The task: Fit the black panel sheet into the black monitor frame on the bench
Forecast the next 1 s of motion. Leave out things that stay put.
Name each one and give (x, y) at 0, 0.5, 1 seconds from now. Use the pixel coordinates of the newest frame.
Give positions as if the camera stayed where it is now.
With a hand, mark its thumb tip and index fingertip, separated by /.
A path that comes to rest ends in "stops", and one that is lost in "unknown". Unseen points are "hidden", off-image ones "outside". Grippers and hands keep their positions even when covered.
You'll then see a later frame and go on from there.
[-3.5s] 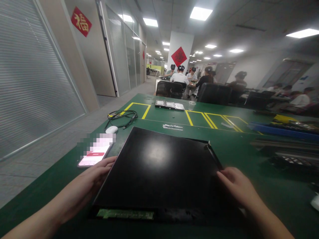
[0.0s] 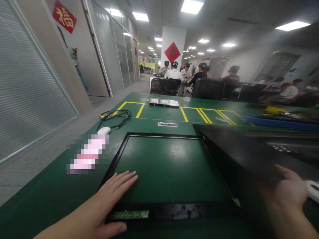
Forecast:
right hand: (270, 170)/(277, 164) (257, 170)/(265, 166) (257, 169)/(264, 166)

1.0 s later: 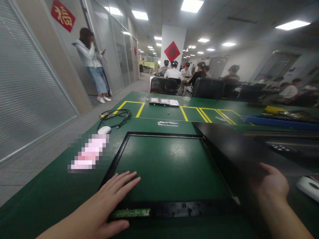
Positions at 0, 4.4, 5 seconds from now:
black panel sheet: (242, 155) (155, 166) (159, 167)
right hand: (257, 168)/(264, 164) (220, 164)/(219, 159) (222, 162)/(223, 158)

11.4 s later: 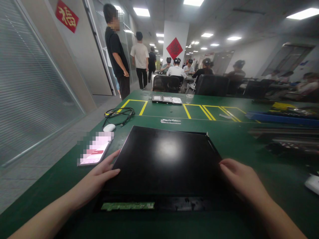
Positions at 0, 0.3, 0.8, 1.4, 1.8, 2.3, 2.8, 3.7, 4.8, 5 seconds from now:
left hand: (121, 165)/(121, 150) (121, 165)/(122, 150) (122, 165)/(123, 149) (120, 161)/(120, 151) (121, 163)/(121, 150) (119, 163)/(122, 150) (121, 169)/(125, 156) (120, 170)/(124, 158) (123, 178)/(127, 159) (121, 185)/(129, 164)

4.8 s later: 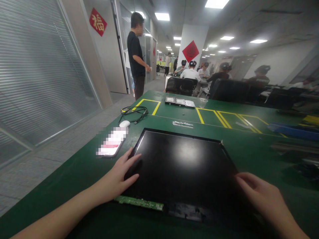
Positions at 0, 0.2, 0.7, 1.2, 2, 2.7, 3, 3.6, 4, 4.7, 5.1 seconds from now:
left hand: (136, 174)/(141, 156) (134, 181)/(143, 162) (130, 192)/(142, 181) (126, 188)/(145, 174) (127, 188)/(142, 182) (131, 169)/(139, 163) (124, 168)/(140, 162) (123, 168)/(138, 165) (125, 167)/(138, 163) (128, 163)/(136, 154) (128, 153)/(132, 146)
right hand: (237, 178)/(235, 179) (237, 178)/(235, 180) (237, 178)/(235, 179) (238, 178)/(235, 179) (238, 177)/(235, 179) (237, 178)/(235, 179) (237, 177)/(235, 179) (237, 178)/(234, 179) (237, 178)/(234, 179) (241, 177)/(237, 173) (240, 177)/(237, 172)

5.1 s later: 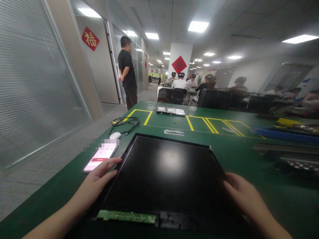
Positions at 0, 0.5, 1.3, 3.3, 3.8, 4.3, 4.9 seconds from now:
black panel sheet: (168, 174) (167, 175) (168, 177) (182, 182) (200, 175) (225, 170) (246, 165)
left hand: (117, 167)/(121, 159) (123, 167)/(123, 158) (123, 172)/(125, 159) (118, 172)/(122, 156) (116, 167)/(124, 161) (126, 195)/(138, 183) (127, 196)/(138, 183)
right hand: (225, 180)/(224, 175) (226, 180)/(224, 175) (225, 181)/(223, 175) (258, 175)/(242, 169) unknown

